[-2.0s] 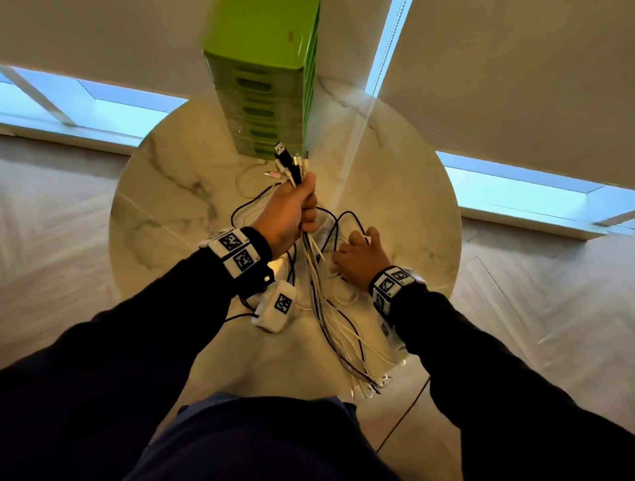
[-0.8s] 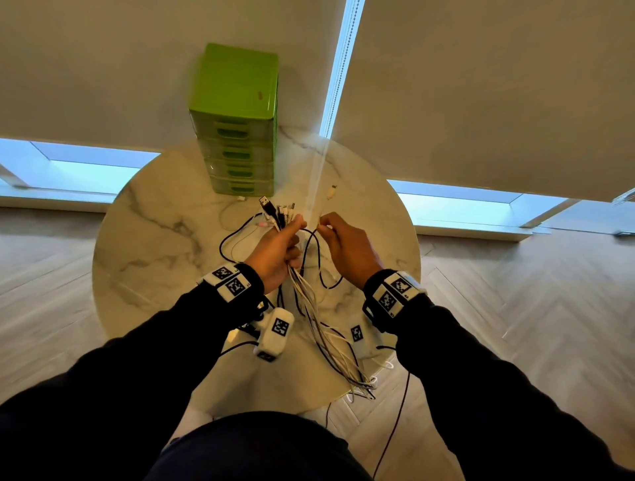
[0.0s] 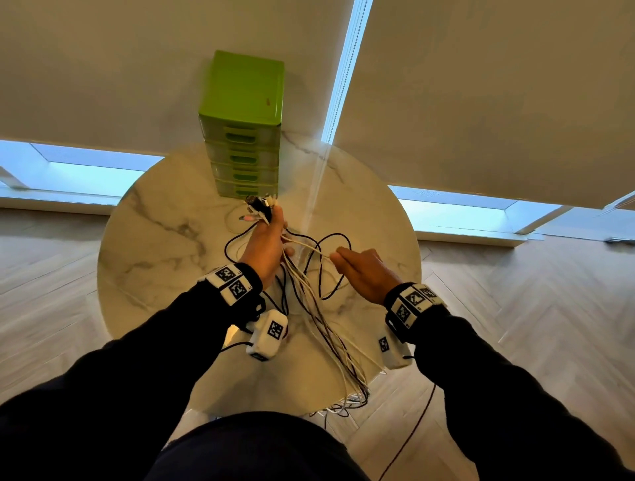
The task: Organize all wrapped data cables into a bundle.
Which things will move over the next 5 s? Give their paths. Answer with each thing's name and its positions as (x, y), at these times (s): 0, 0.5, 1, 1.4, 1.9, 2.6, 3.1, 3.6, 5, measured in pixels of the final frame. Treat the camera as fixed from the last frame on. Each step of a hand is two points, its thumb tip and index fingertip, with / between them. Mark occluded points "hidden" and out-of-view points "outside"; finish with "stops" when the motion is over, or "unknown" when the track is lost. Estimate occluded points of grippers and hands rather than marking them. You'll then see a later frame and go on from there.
bundle of data cables: (301, 288) (261, 266) (277, 289) (286, 287) (264, 280) (283, 288) (255, 278) (306, 282) (394, 337)
white data cable: (313, 248) (301, 236) (281, 226) (279, 239) (294, 239) (283, 236) (269, 207) (342, 235) (409, 320)
left hand: (277, 205)/(288, 226) (224, 169)/(229, 192) (270, 206)/(277, 231) (269, 204)/(277, 221) (232, 176)/(238, 194) (266, 197)/(275, 213) (241, 175)/(252, 185) (326, 212)/(325, 224) (436, 266)/(436, 284)
right hand: (333, 254)/(343, 270) (350, 262)/(355, 277) (285, 232)/(289, 243) (291, 245)/(295, 263) (340, 248)/(346, 258) (293, 246)/(298, 259) (333, 237)/(341, 252) (342, 256)/(345, 240) (400, 336)/(402, 324)

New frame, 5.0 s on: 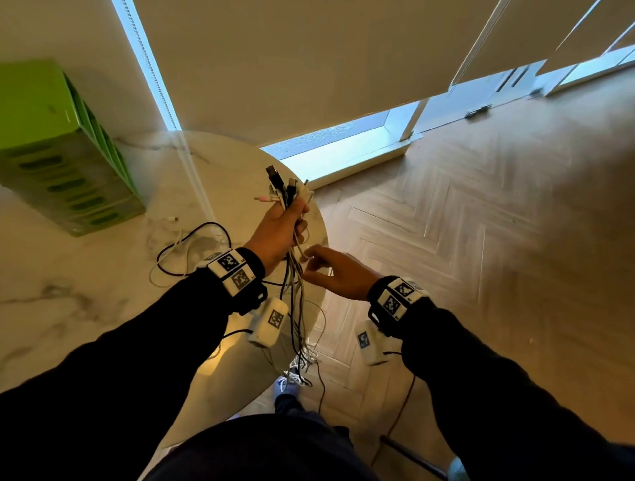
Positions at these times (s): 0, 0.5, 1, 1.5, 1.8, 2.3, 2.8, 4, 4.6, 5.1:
bundle of data cables: (295, 278) (272, 269) (267, 268) (261, 270) (267, 271) (270, 267) (266, 256) (226, 259) (178, 294) (186, 286)
white data cable: (303, 256) (334, 258) (272, 234) (288, 213) (269, 223) (275, 236) hidden hidden hidden hidden
white data cable: (171, 253) (171, 253) (171, 253) (171, 253) (171, 253) (171, 253) (171, 253) hidden (202, 284) (142, 200)
left hand: (299, 197)/(307, 214) (265, 192)/(271, 208) (252, 190)/(260, 211) (234, 192)/(253, 211) (256, 193)/(259, 214) (244, 194)/(248, 216) (242, 186)/(250, 189) (176, 175)/(184, 187) (126, 226)/(136, 236) (134, 221)/(148, 242)
right hand: (303, 274)/(303, 263) (361, 283)/(372, 276) (280, 240)/(290, 250) (295, 218)/(299, 228) (279, 228)/(280, 229) (279, 236)/(285, 250) (262, 295)/(269, 310) (297, 304)/(285, 304) (221, 281)/(206, 284) (145, 214)/(141, 207)

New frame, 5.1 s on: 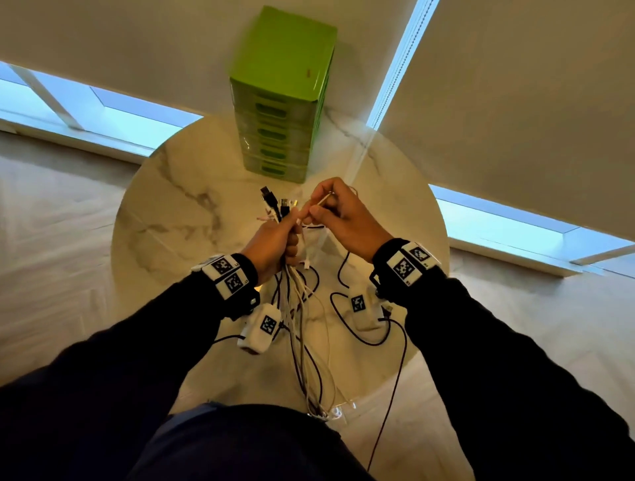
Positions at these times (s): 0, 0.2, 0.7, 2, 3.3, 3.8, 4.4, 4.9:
bundle of data cables: (296, 288) (305, 285) (292, 294) (284, 293) (263, 261) (262, 281) (269, 264) (254, 273)
white data cable: (322, 200) (329, 206) (306, 220) (270, 274) (250, 249) (280, 223) (250, 232) (288, 192)
left hand: (300, 205)/(296, 229) (314, 210)/(307, 229) (316, 226)/(309, 236) (285, 206)/(288, 230) (235, 166)/(244, 187) (276, 199)/(279, 214) (258, 185)/(261, 196) (270, 183)/(270, 192)
right hand: (313, 208)/(315, 200) (317, 218)/(318, 208) (320, 224)/(319, 224) (301, 267)/(311, 275) (288, 257)/(295, 281) (313, 212)/(315, 227) (281, 239)/(288, 259) (332, 205)/(334, 227)

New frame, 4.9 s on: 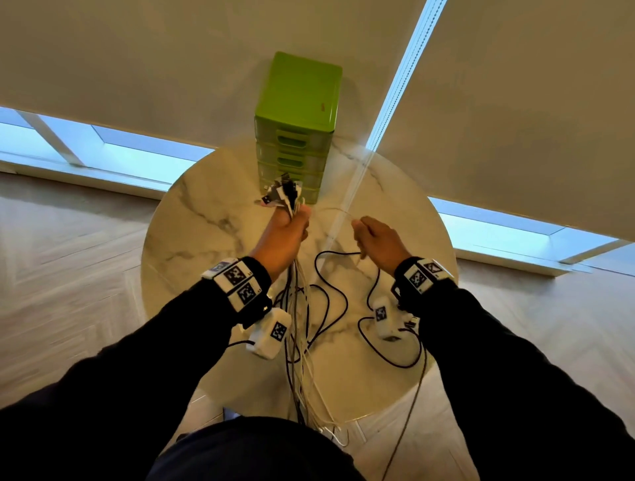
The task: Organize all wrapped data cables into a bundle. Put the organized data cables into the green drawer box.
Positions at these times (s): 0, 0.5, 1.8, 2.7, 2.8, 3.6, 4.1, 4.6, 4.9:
bundle of data cables: (295, 288) (350, 295) (424, 355) (414, 338) (412, 335) (415, 335) (457, 375) (471, 361) (478, 371)
white data cable: (339, 211) (400, 244) (471, 403) (437, 330) (436, 325) (484, 359) (480, 396) (497, 383) hidden
left hand: (304, 205)/(306, 214) (372, 220)/(375, 236) (468, 289)/(472, 304) (445, 275)/(450, 286) (442, 272)/(449, 284) (441, 271)/(449, 284) (502, 316)/(508, 331) (503, 301)/(514, 319) (528, 323)/(531, 329)
right hand: (356, 222)/(359, 242) (400, 259)/(396, 261) (487, 402)/(488, 395) (437, 333)/(433, 334) (440, 329)/(432, 328) (474, 368)/(470, 378) (471, 378)/(496, 325) (481, 360)/(479, 337) (475, 341)/(470, 337)

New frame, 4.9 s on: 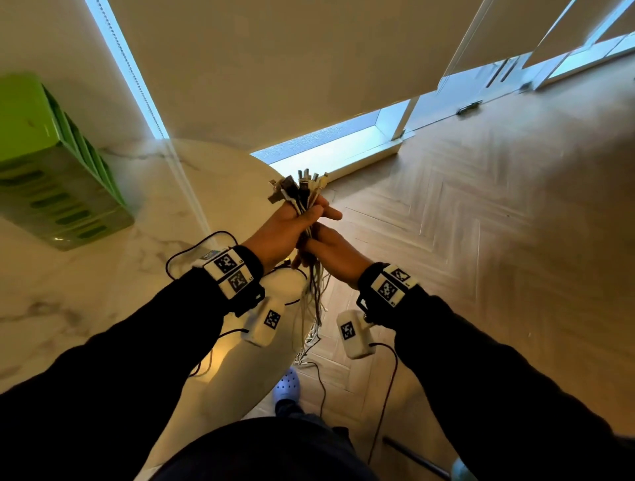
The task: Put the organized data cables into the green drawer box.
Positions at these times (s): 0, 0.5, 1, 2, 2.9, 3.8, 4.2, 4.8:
bundle of data cables: (314, 263) (356, 242) (381, 217) (317, 251) (195, 291) (256, 282) (211, 313) (200, 324)
black data cable: (213, 234) (213, 234) (213, 234) (213, 234) (213, 234) (213, 234) (213, 234) (230, 251)
left hand: (317, 202)/(326, 205) (363, 229)/(357, 194) (364, 245)/(362, 262) (308, 191)/(303, 204) (157, 215)/(159, 231) (239, 217)/(237, 229) (198, 244)/(187, 264) (176, 256)/(177, 272)
right hand: (299, 243)/(294, 243) (350, 223)/(351, 232) (383, 199)/(398, 209) (331, 300)/(344, 297) (227, 288)/(236, 296) (284, 341)/(283, 312) (238, 270)/(248, 286) (225, 261)/(226, 275)

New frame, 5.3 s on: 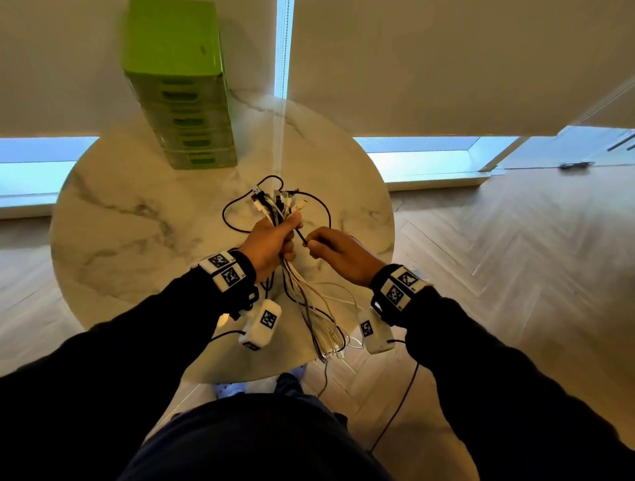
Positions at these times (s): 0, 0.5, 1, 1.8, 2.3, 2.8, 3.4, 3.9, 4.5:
bundle of data cables: (294, 280) (283, 286) (283, 281) (289, 263) (275, 251) (256, 243) (248, 236) (238, 250) (242, 243)
black data cable: (313, 218) (294, 195) (291, 188) (289, 181) (293, 216) (288, 185) (252, 207) (284, 184) (282, 192)
left hand: (297, 212)/(300, 227) (307, 237)/(308, 237) (311, 242)/(304, 239) (288, 192)/(299, 202) (250, 187)/(266, 204) (237, 158)/(246, 189) (204, 159)/(220, 176) (237, 164)/(234, 196) (205, 161)/(217, 180)
right hand: (312, 241)/(308, 246) (297, 225)/(299, 206) (294, 228)/(291, 220) (290, 217)/(287, 210) (296, 234)/(302, 249) (294, 190)/(302, 203) (257, 227)/(263, 241) (292, 178)/(299, 193) (239, 214)/(249, 228)

